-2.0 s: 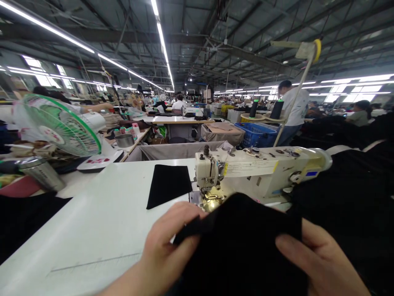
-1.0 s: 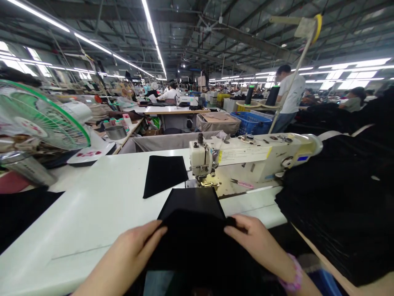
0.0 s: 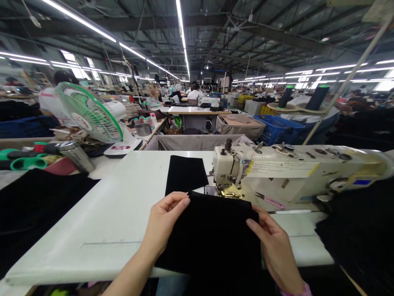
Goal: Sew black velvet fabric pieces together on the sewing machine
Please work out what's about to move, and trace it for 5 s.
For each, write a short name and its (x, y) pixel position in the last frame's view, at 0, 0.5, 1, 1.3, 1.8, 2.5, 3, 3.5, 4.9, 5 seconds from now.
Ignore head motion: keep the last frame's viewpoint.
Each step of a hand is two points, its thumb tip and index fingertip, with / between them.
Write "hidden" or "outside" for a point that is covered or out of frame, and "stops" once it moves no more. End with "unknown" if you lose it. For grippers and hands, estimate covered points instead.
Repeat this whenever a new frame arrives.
black velvet fabric piece: (212, 238) (213, 241) (211, 244) (217, 248) (192, 246) (199, 235) (200, 232) (199, 212) (189, 179) (182, 180)
left hand: (189, 200)/(189, 201) (186, 201)/(183, 201) (182, 202)/(173, 198) (182, 206)/(172, 201) (209, 192)/(208, 192) (217, 189)/(216, 187) (217, 188)/(216, 185) (225, 246)/(234, 243) (211, 194)/(211, 182) (209, 197)/(211, 185)
right hand: (248, 219)/(248, 214) (253, 215)/(252, 209) (252, 213)/(252, 210) (255, 211)/(255, 210) (236, 276)/(235, 273) (239, 258)/(232, 257) (242, 261)/(231, 258) (235, 242)/(226, 240) (272, 201)/(267, 203) (273, 201)/(268, 200)

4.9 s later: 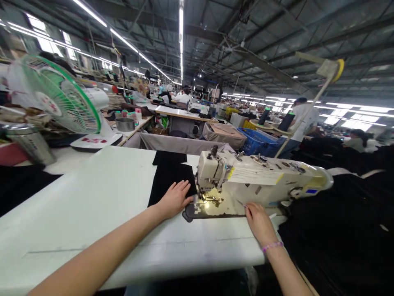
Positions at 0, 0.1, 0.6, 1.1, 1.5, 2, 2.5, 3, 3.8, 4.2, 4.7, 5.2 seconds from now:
black velvet fabric piece: (171, 183) (164, 183) (160, 162) stops
pink thread snips: (245, 206) (246, 205) (256, 198) (265, 199) (259, 207) (258, 197) (254, 178) (259, 182) (291, 181) (384, 286) outside (381, 277)
dark sewing thread: hidden hidden hidden hidden hidden (236, 155) (236, 168) (243, 171) (256, 178) (324, 257) (345, 262) (335, 270)
left hand: (192, 199)/(193, 187) (190, 202)/(193, 189) (184, 178)/(185, 177) (237, 164)/(237, 163) (240, 159)/(235, 164) (235, 151)/(231, 158) (234, 169)/(231, 169) (235, 169)/(238, 173) (241, 178)/(246, 177) (293, 238)/(321, 229) (330, 267)/(353, 272) (332, 269)/(338, 282)
right hand: (247, 208)/(243, 209) (248, 207)/(244, 207) (255, 202)/(250, 197) (260, 202)/(254, 195) (254, 205)/(246, 203) (255, 197)/(245, 194) (249, 178)/(244, 176) (251, 179)/(244, 177) (272, 181)/(263, 187) (327, 281)/(337, 291) (369, 283)/(342, 282) (346, 268)/(325, 269)

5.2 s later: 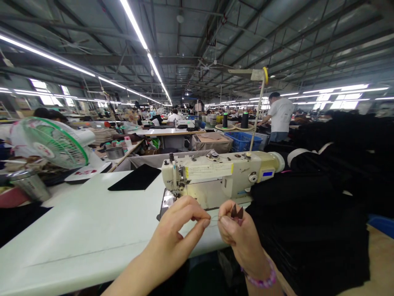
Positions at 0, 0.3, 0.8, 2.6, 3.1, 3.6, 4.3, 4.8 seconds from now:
pink thread snips: (236, 215) (223, 213) (211, 215) (193, 179) (227, 186) (246, 208) (217, 191) (203, 200)
dark sewing thread: (214, 219) (207, 210) (202, 211) (194, 233) (184, 220) (200, 199) (189, 189) (181, 191)
left hand: (205, 217)/(208, 224) (199, 209)/(197, 221) (194, 208)/(193, 218) unknown
right hand: (220, 216)/(220, 223) (225, 206)/(214, 211) (214, 215)/(208, 221) (181, 179)/(182, 185) (208, 181)/(208, 187) (223, 195)/(224, 198) (202, 185)/(202, 192) (188, 192)/(189, 200)

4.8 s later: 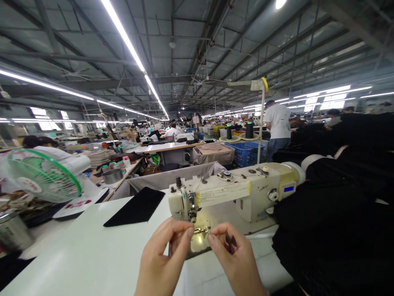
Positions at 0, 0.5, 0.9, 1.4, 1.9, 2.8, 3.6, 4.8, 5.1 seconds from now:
pink thread snips: (230, 242) (219, 216) (217, 210) (216, 207) (218, 207) (224, 208) (223, 208) (219, 211) (217, 211)
dark sewing thread: (201, 232) (196, 207) (198, 204) (199, 201) (200, 203) (208, 215) (195, 183) (197, 201) (197, 202)
left hand: (191, 231)/(192, 236) (187, 205)/(188, 208) (190, 200)/(190, 204) (189, 198)/(189, 203) (189, 198)/(189, 204) (206, 233)/(207, 234) (183, 164)/(181, 168) (189, 192)/(188, 200) (188, 194)/(186, 199)
right hand: (210, 233)/(211, 242) (205, 212)/(206, 217) (204, 206)/(204, 211) (205, 203)/(206, 209) (207, 204)/(207, 209) (212, 203)/(210, 208) (210, 206)/(210, 210) (206, 208)/(207, 214) (204, 208)/(206, 214)

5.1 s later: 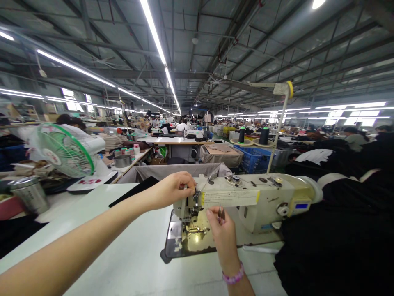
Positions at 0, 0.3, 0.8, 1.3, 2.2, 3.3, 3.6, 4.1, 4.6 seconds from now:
pink thread snips: (221, 215) (221, 215) (221, 215) (222, 214) (221, 214) (212, 204) stops
dark sewing thread: (201, 201) (201, 201) (201, 201) (202, 201) (202, 200) (200, 191) stops
right hand: (208, 209)/(208, 215) (208, 210)/(208, 216) (207, 209)/(208, 215) (209, 209)/(208, 215) (209, 209)/(209, 214) (203, 198)/(202, 198) (203, 197)/(201, 197) (203, 200)/(202, 200) (204, 199)/(203, 200)

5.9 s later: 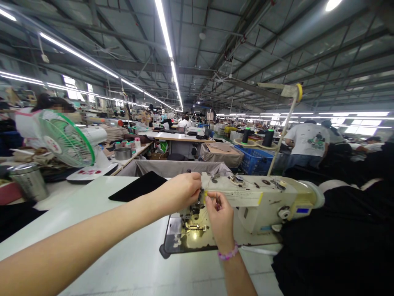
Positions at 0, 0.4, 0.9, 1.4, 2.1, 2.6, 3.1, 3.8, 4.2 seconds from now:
pink thread snips: (218, 203) (218, 203) (219, 203) (219, 202) (211, 199) (224, 215) (247, 230) outside outside
dark sewing thread: (204, 192) (204, 191) (205, 191) (204, 192) (203, 189) (213, 201) (222, 237) outside (285, 276)
left hand: (198, 189)/(195, 196) (198, 190)/(195, 195) (197, 189)/(196, 195) (198, 190)/(197, 196) (199, 190)/(196, 198) (201, 203)/(216, 198) (209, 247)/(216, 255) outside (273, 292)/(268, 287)
right hand: (207, 196)/(206, 197) (207, 196)/(207, 197) (209, 197)/(208, 197) (209, 196)/(207, 197) (205, 196)/(203, 196) (214, 209)/(213, 210) (233, 227)/(227, 226) (324, 275)/(322, 268) (317, 281)/(310, 265)

